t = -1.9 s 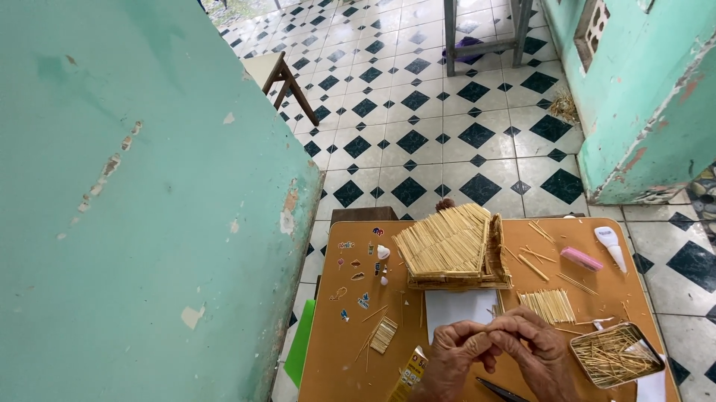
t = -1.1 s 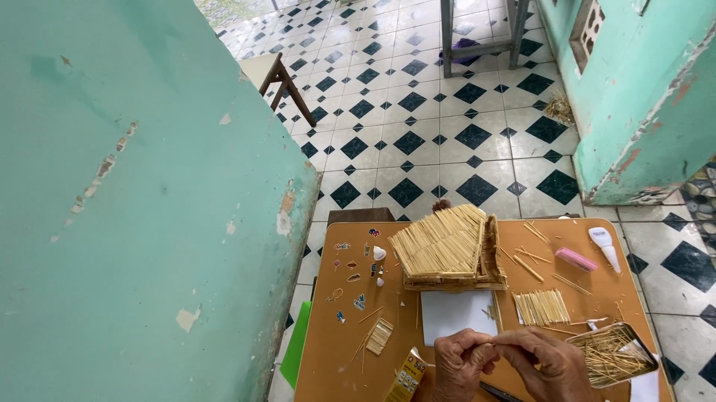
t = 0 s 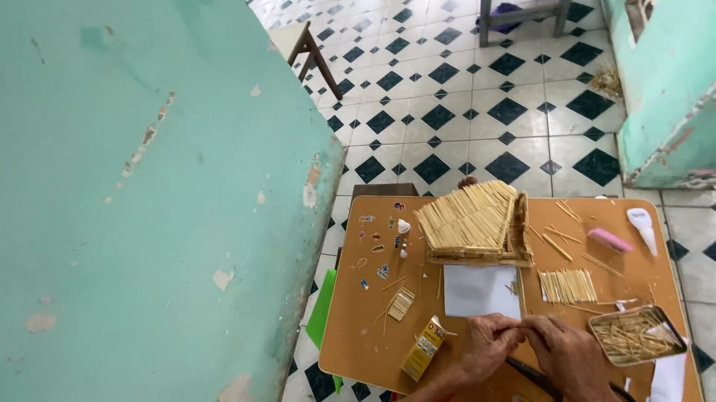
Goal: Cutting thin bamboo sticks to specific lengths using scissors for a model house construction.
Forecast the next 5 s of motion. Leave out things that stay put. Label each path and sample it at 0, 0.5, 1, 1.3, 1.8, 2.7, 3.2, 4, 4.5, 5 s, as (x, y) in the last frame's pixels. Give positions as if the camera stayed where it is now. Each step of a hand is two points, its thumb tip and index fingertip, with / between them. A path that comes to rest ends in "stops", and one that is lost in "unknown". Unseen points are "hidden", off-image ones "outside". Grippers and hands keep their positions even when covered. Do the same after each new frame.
left hand: (522, 331)/(530, 324) (506, 323)/(512, 313) (499, 328)/(510, 317) (501, 325)/(507, 319) (505, 330)/(512, 324) (527, 335)/(526, 324) (533, 336)/(536, 335) (512, 324)/(521, 318) (517, 335)/(528, 324) (537, 335)/(534, 336)
right hand: (527, 330)/(524, 323) (525, 332)/(526, 326) (517, 341)/(515, 327) (526, 337)/(521, 331) (520, 337)/(524, 332) (523, 333)/(521, 326) (528, 335)/(525, 323) (528, 339)/(528, 329) (524, 334)/(527, 325) (531, 338)/(528, 327)

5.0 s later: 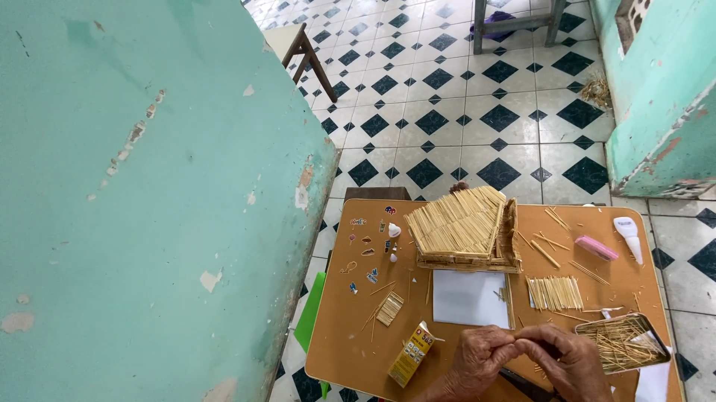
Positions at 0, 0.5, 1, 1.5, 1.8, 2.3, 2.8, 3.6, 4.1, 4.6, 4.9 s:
small bundle of thin bamboo sticks: (514, 336) (478, 314) (489, 318) (506, 329) (510, 322) (493, 331) (518, 316) (538, 308) (538, 310) (538, 306) (522, 297)
left hand: (526, 344)/(523, 345) (475, 313)/(480, 312) (486, 314)/(491, 315) (493, 330)/(507, 330) (505, 326)/(513, 326) (488, 330)/(494, 329) (519, 319)/(528, 321) (540, 319)/(550, 318) (545, 319)/(552, 320) (538, 311)/(542, 316) (517, 300)/(523, 302)
right hand: (520, 346)/(517, 336) (516, 342)/(523, 344) (516, 347)/(517, 345) (518, 332)/(520, 335) (516, 322)/(515, 323) (508, 349)/(513, 348) (521, 322)/(524, 318) (538, 309)/(538, 308) (539, 310)/(541, 312) (566, 301)/(542, 299) (628, 302)/(617, 285)

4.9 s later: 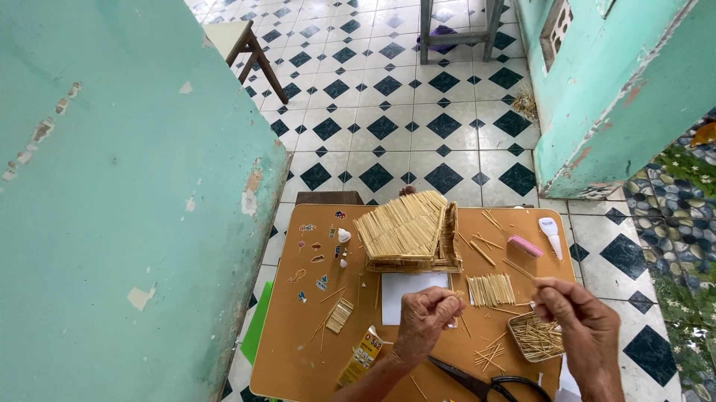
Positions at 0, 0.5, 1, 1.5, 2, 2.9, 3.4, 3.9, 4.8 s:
small bundle of thin bamboo sticks: (461, 296) (427, 274) (455, 280) (456, 284) (458, 285) (468, 297) (469, 302) (466, 300) (446, 291)
pink lighter: (525, 247) (525, 247) (523, 245) (507, 277) (472, 295) (506, 289) (495, 288) (506, 301) (477, 310)
left hand: (456, 299)/(462, 300) (425, 281)/(433, 285) (454, 281)/(458, 285) (461, 285)/(459, 289) (469, 284)/(465, 294) (470, 297)/(469, 298) (473, 303)/(474, 301) (463, 307)/(470, 310) (447, 295)/(451, 303)
right hand: (549, 294)/(540, 280) (568, 298)/(565, 284) (525, 254)/(539, 250) (510, 284)/(510, 278) (478, 301)/(482, 301) (512, 297)/(524, 305) (502, 302)/(511, 304) (504, 316)/(508, 291) (476, 326)/(481, 306)

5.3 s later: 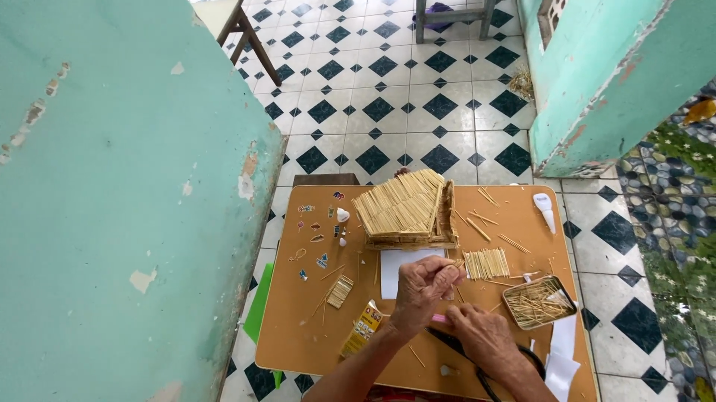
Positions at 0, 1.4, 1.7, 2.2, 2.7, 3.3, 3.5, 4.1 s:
left hand: (457, 270)/(463, 271) (450, 273)/(469, 281) (441, 266)/(456, 263) (455, 265)/(460, 264) (454, 264)/(457, 258) (451, 265)/(461, 261) (455, 264)/(461, 259) (461, 268)/(467, 261)
right hand: (452, 323)/(456, 315) (456, 259)/(451, 268) (449, 251)/(449, 260) (464, 247)/(451, 253) (456, 263)/(460, 246) (459, 260)/(463, 254) (464, 263)/(462, 250) (458, 259)/(455, 257)

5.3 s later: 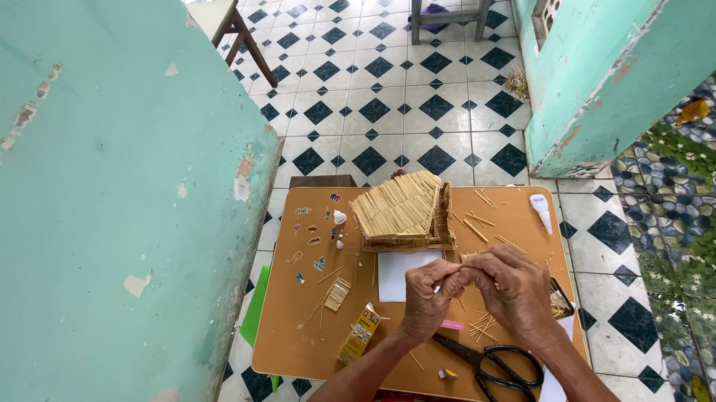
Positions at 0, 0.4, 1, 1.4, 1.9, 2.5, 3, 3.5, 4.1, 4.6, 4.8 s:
small bundle of thin bamboo sticks: (461, 267) (443, 267) (446, 273) (443, 273) (443, 276) (454, 282) (450, 280) (459, 291) (456, 297) stops
left hand: (469, 273)/(471, 269) (438, 269)/(447, 266) (441, 275)/(450, 271) (439, 276)/(447, 273) (439, 277)/(447, 274) (452, 283)/(454, 284) (449, 282)/(453, 280) (456, 295)/(461, 283) (458, 304)/(467, 302) (464, 310)/(469, 301) (463, 308)/(469, 301)
right hand: (462, 271)/(467, 260) (458, 286)/(463, 285) (461, 285)/(466, 284) (459, 284)/(464, 283) (469, 281)/(470, 279) (466, 282)/(467, 278) (469, 284)/(478, 278) (461, 291)/(463, 290) (457, 298)/(458, 296) stops

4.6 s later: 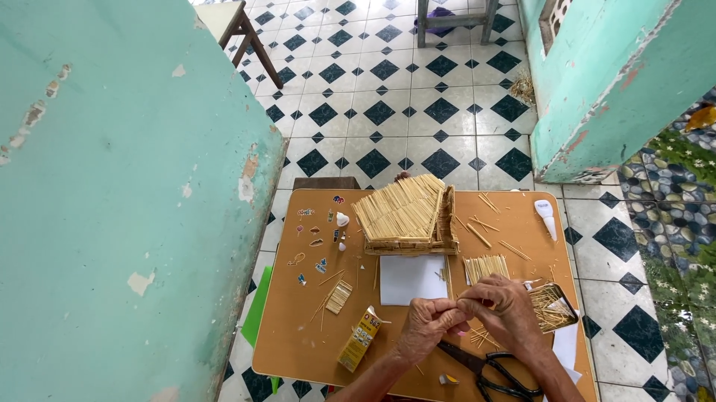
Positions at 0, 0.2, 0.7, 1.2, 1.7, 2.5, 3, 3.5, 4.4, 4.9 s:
small bundle of thin bamboo sticks: (458, 304) (455, 302) (454, 302) (455, 300) (443, 285) (446, 281) (447, 279) (473, 292) (473, 299) (477, 304)
large black scissors: (475, 364) (475, 364) (475, 364) (475, 364) (477, 362) (479, 369) (522, 361) (527, 331) (509, 325) (512, 327)
left hand: (467, 315)/(472, 307) (466, 314)/(472, 307) (468, 313)/(469, 312) (463, 308)/(466, 304) (442, 289)/(447, 289) (450, 287)/(457, 289) (452, 285)/(458, 286) (475, 297)/(480, 300) (480, 308)/(480, 311) (483, 311)/(483, 311)
right hand: (458, 302)/(460, 304) (460, 303)/(458, 303) (457, 302)/(456, 299) (459, 298)/(455, 292) (508, 390)/(503, 360) (505, 393)/(509, 370) (540, 374)/(522, 378) (534, 384)/(528, 360) (517, 368)/(515, 335) (518, 369)/(514, 331)

